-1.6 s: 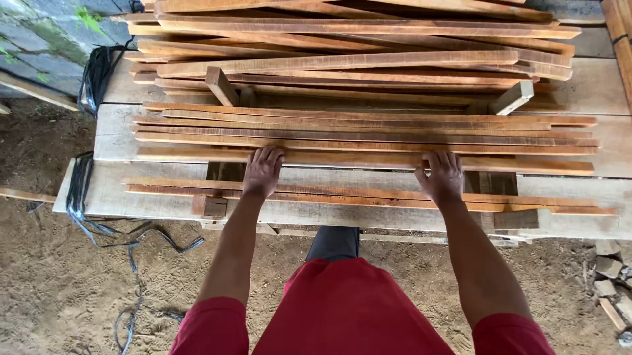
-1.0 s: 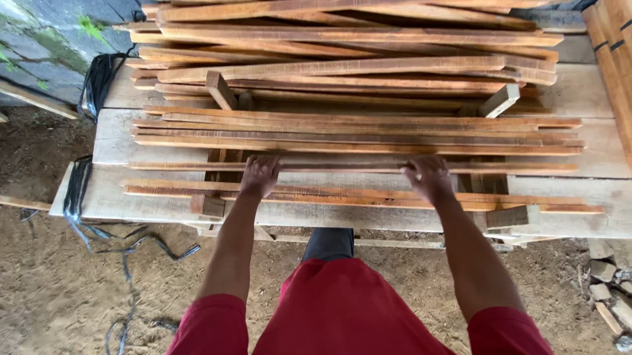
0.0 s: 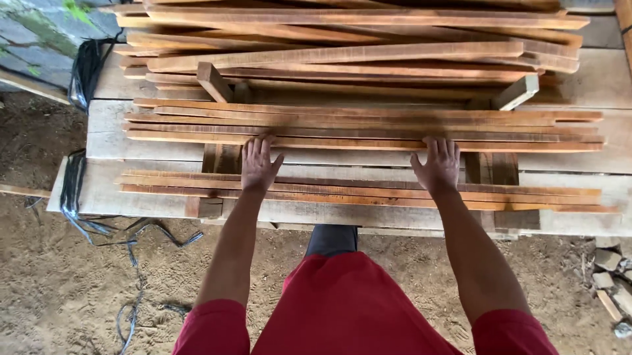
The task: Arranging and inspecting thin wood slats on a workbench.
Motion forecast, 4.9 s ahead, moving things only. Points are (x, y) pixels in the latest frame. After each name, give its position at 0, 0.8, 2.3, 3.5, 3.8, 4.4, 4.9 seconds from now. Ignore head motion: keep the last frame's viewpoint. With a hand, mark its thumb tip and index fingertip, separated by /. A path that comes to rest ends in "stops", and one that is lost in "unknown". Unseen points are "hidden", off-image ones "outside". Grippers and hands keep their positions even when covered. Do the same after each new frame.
thin golden wood slat: (361, 144) (355, 172) stops
thin dark-edged wood slat: (362, 134) (362, 134) (359, 164) stops
thin tan wood slat: (359, 127) (359, 127) (359, 127) (354, 144) (356, 152) stops
shorter pale wood slat: (354, 120) (354, 120) (354, 120) (354, 120) (354, 120) (353, 121) (355, 100)
left hand: (283, 156)/(273, 139) (274, 157)/(271, 167) (274, 152)/(275, 157) (281, 143)/(280, 138) (281, 136)/(273, 144) (277, 126)/(276, 115) (274, 111)/(275, 101)
right hand: (415, 157)/(424, 141) (412, 166)/(418, 177) (420, 161)/(424, 167) (414, 144)/(418, 144) (421, 149)/(422, 153) (422, 129)/(428, 116) (431, 107)/(437, 116)

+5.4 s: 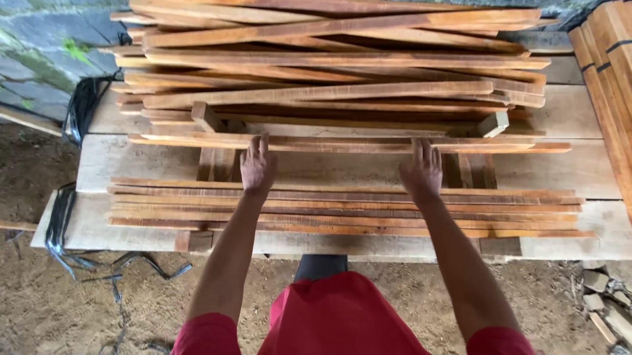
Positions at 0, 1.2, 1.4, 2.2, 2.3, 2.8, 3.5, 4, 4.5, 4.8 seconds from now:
thin dark-edged wood slat: (346, 197) (346, 197) (346, 197) (346, 197) (346, 197) (346, 197) (346, 197) (349, 189) (349, 178) (346, 169)
thin tan wood slat: (342, 188) (344, 191) (345, 188) (342, 191) (346, 190) (348, 170) (346, 154) stops
left hand: (272, 153)/(267, 134) (288, 181)/(281, 182) (283, 180)/(279, 176) (287, 183)/(279, 180) (290, 184)/(281, 181) (288, 173)/(277, 162) (277, 173)/(275, 158) (282, 178)/(278, 177) (283, 182)/(276, 169) (273, 171)/(269, 159)
right hand: (405, 162)/(414, 138) (398, 186)/(404, 189) (396, 185)/(403, 187) (396, 186)/(400, 186) (396, 185)/(401, 191) (398, 179)/(405, 167) (410, 181)/(408, 162) (407, 181)/(412, 188) (398, 183)/(407, 172) (407, 175)/(418, 168)

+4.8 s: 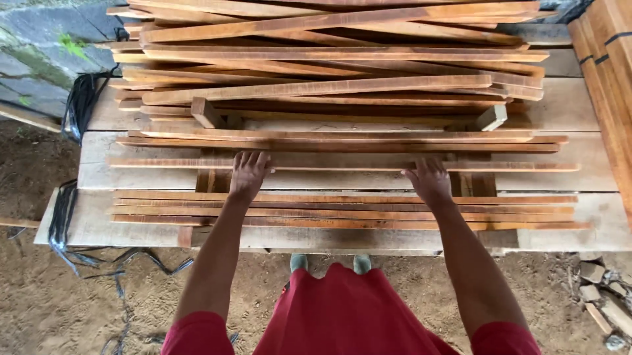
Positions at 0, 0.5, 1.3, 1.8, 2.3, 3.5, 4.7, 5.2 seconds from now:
thin dark-edged wood slat: (344, 165) (345, 142) (336, 151) (342, 144) (346, 146) (341, 174) (340, 137) (342, 136)
left hand: (271, 168)/(267, 157) (267, 147)/(265, 134) (281, 163)/(276, 137) (289, 153)/(276, 116) (290, 194)/(282, 202) (272, 181)/(269, 163) (265, 148)/(265, 140) (267, 151)/(266, 133)
right hand: (404, 171)/(415, 163) (404, 144)/(412, 130) (381, 155)/(391, 134) (381, 153)/(395, 119) (381, 193)/(396, 210) (390, 182)/(392, 163) (394, 146)/(401, 137) (397, 151)/(405, 133)

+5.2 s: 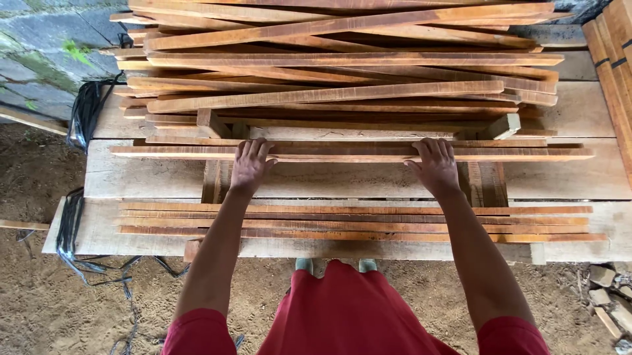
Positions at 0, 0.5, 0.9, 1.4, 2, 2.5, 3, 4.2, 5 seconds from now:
thin dark-edged wood slat: (352, 154) (353, 165) (353, 165) (348, 176) (354, 150) (354, 150) (350, 171) (345, 153) (338, 143)
left hand: (273, 161)/(272, 143) (303, 196)/(294, 199) (300, 195)/(296, 196) (271, 170)/(269, 161) (270, 151)/(265, 143) (277, 154)/(269, 141) (272, 161)/(272, 152) (269, 155)/(267, 138) (285, 163)/(281, 141)
right hand: (406, 162)/(415, 144) (382, 197)/(398, 207) (385, 191)/(397, 194) (410, 176)/(413, 169) (416, 155)/(420, 153) (412, 154)/(418, 143) (416, 161)/(419, 159) (412, 158)/(419, 132) (389, 164)/(395, 139)

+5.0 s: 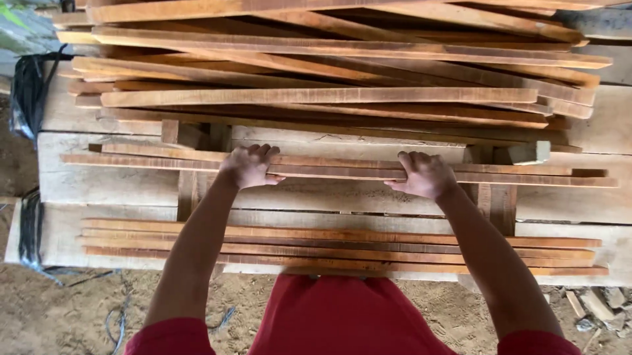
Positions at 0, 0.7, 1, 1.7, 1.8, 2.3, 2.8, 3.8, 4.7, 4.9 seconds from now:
thin brown wood slat: (340, 246) (340, 246) (340, 246) (340, 246) (340, 246) (340, 246) (340, 246) (348, 214) (352, 181) (359, 182)
thin golden wood slat: (342, 236) (342, 236) (342, 236) (358, 210) (356, 207) (355, 204) (356, 189) stops
thin dark-edged wood slat: (339, 172) (353, 175) stops
left hand: (278, 179)/(273, 154) (286, 179)/(270, 138) (289, 201)/(274, 182) (277, 212)/(267, 198) (279, 203)/(268, 191) (277, 202)/(270, 188) (277, 202)/(265, 181) (274, 210)/(265, 197) (261, 177)/(256, 163) (270, 187)/(267, 143)
right hand: (393, 183)/(403, 158) (393, 182)/(413, 150) (396, 200)/(413, 193) (403, 221)/(416, 204) (403, 212)/(416, 200) (412, 210)/(426, 196) (410, 216)/(432, 186) (397, 219)/(405, 204) (426, 190)/(438, 175) (411, 194)/(422, 153)

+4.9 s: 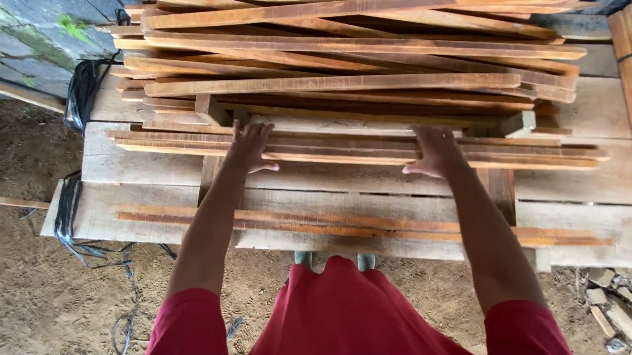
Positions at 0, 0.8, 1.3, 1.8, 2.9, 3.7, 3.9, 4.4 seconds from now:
long thin reddish wood slat: (361, 232) (361, 232) (361, 232) (361, 232) (361, 232) (361, 232) (353, 233) (351, 193)
thin orange wood slat: (354, 222) (354, 222) (354, 222) (346, 219) (353, 183) (347, 162) stops
left hand: (275, 166)/(273, 125) (272, 166)/(273, 137) (293, 163)/(284, 140) (285, 219)/(267, 215) (283, 190)/(273, 171) (274, 205)/(271, 202) (272, 229)/(264, 215) (266, 192)/(262, 179)
right hand: (405, 169)/(413, 130) (403, 169)/(409, 137) (389, 182)/(398, 145) (386, 226)/(396, 220) (401, 197)/(419, 179) (401, 211)/(407, 212) (398, 233)/(409, 222) (404, 197)/(404, 184)

